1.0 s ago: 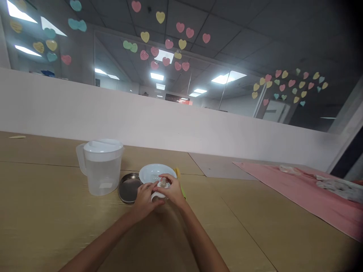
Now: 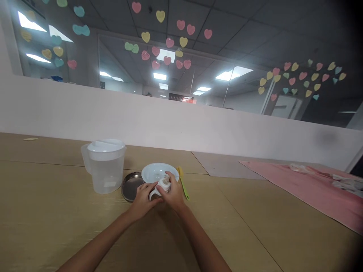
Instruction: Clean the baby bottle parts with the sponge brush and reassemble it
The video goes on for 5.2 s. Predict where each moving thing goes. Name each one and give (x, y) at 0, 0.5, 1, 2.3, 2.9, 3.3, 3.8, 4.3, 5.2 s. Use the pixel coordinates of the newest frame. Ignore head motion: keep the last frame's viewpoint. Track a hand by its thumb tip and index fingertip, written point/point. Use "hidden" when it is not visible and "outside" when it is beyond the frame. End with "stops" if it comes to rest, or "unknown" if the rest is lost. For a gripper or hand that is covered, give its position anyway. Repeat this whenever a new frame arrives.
white screw collar ring: (164, 184) (178, 169) (184, 168) (177, 171) (175, 176) (169, 178) (169, 175) (157, 180) (155, 189)
clear silicone nipple: (166, 180) (182, 169) (186, 170) (180, 173) hidden hidden hidden hidden (160, 188)
left hand: (162, 198)/(159, 182) (162, 197)/(159, 182) (163, 197)/(159, 182) (163, 197)/(160, 181) (163, 198)/(161, 181) (162, 199)/(161, 181) (161, 199)/(159, 179) (157, 188)/(156, 172) (159, 195)/(158, 179)
right hand: (160, 185)/(165, 172) (173, 171)/(178, 163) (179, 167)/(186, 163) (173, 171)/(178, 167) (173, 172)/(175, 171) (170, 173)/(171, 173) (171, 171)/(171, 171) (156, 182)/(157, 172) (163, 185)/(158, 179)

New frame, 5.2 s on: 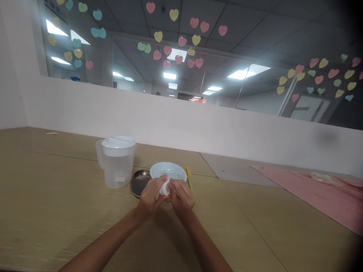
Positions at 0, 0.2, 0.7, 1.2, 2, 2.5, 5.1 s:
white screw collar ring: (165, 188) (165, 187) (155, 173) (158, 179) (166, 182) stops
clear silicone nipple: (169, 187) (169, 186) (186, 175) (177, 181) hidden hidden hidden
yellow sponge brush with green handle: (189, 180) (189, 180) (189, 180) (189, 180) (189, 180) (189, 180) (201, 180)
left hand: (167, 195)/(167, 178) (167, 195)/(167, 179) (157, 175)/(155, 167) (162, 177)/(160, 177) (102, 154)/(93, 151) (110, 142)/(106, 150) (91, 162)/(89, 160)
right hand: (172, 185)/(168, 179) (173, 184)/(168, 180) (184, 172)/(187, 170) (178, 181)/(174, 180) (178, 178)/(171, 180) (180, 179)/(174, 181) (196, 186)/(194, 183)

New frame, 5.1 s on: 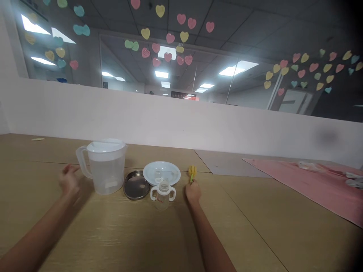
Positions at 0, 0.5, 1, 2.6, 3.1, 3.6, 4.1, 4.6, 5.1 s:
clear silicone nipple: hidden hidden hidden hidden hidden hidden hidden (158, 157) (152, 152)
straw with white weighted ball: hidden hidden hidden (143, 169) (139, 187) (136, 192) stops
yellow sponge brush with green handle: (192, 177) (197, 168) (192, 163) (186, 163) (182, 163) (180, 164) (179, 165) (173, 171) (172, 168)
left hand: (78, 167)/(76, 165) (170, 175)/(170, 168) (172, 173)/(171, 165) (141, 164)/(138, 159) (143, 170)/(143, 167) (158, 169)/(157, 162) (159, 172)/(158, 167) (160, 158)/(162, 153) (150, 151)/(150, 151)
right hand: (190, 183)/(188, 181) (196, 178)/(196, 173) (191, 173)/(190, 172) (185, 172)/(183, 173) (183, 173)/(182, 173) (181, 173)/(181, 174) (181, 175)/(180, 175) (176, 179)/(176, 179) (177, 177)/(177, 176)

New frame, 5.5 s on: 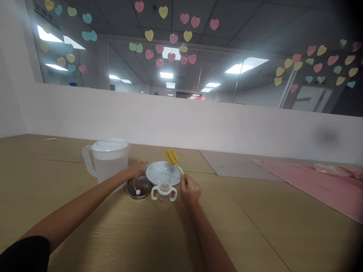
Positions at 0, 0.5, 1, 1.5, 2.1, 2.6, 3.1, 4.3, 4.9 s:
clear bottle cap: hidden hidden (167, 175) (159, 160) (144, 165) (142, 177) hidden hidden hidden
white screw collar ring: (161, 180) (161, 180) (161, 180) (161, 180) (161, 180) (161, 180) (161, 180) (149, 165) (154, 169)
clear silicone nipple: (142, 171) (139, 173) (136, 175) stops
yellow sponge brush with green handle: (178, 165) (178, 164) (179, 163) (175, 166) (166, 172) (169, 169) (171, 169) (166, 175) (168, 178)
left hand: (142, 173)/(148, 163) (162, 174)/(165, 171) (169, 173)/(169, 174) (160, 155)/(161, 155) (140, 165)/(141, 158) (143, 181)/(145, 179) (159, 174)/(158, 175) (149, 167)/(151, 164) (154, 172)/(153, 164)
right hand: (183, 175)/(184, 175) (183, 176)/(184, 175) (184, 175)/(182, 174) (181, 177)/(179, 176) (176, 180)/(175, 178) (177, 178)/(176, 177) (179, 179)/(177, 177) (176, 182)/(177, 186) (177, 182)/(180, 189)

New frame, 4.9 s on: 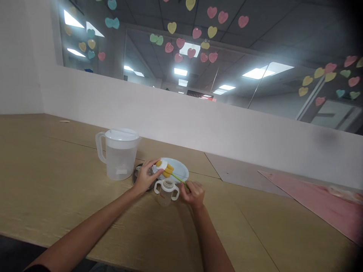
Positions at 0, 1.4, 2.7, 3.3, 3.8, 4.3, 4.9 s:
white screw collar ring: (163, 165) (149, 175) (149, 179) stops
yellow sponge brush with green handle: (174, 176) (179, 168) stops
left hand: (162, 169)/(161, 160) (151, 177)/(151, 171) (150, 181)/(149, 175) (149, 179)/(149, 176) (149, 180)/(150, 175) (149, 175)/(149, 175) (167, 188)/(168, 178)

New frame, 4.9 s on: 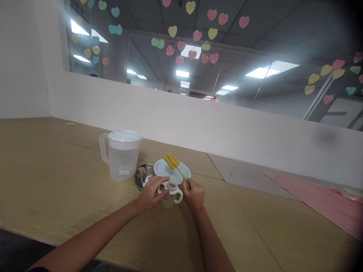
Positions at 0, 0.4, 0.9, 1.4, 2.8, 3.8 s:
baby bottle with white handles: (170, 193) (172, 195) (168, 191) (147, 162) (163, 151) (170, 190)
yellow sponge brush with green handle: (178, 169) (178, 169) (183, 166) (167, 172) (200, 168) (193, 183)
left hand: (168, 189)/(169, 178) (174, 201)/(171, 184) (172, 200)/(168, 181) (150, 165)/(147, 154) (168, 159)/(165, 147) (173, 199)/(170, 182)
right hand: (185, 179)/(186, 183) (185, 179)/(186, 184) (190, 179)/(188, 181) (178, 183)/(178, 181) (201, 181)/(199, 182) (192, 182)/(190, 184)

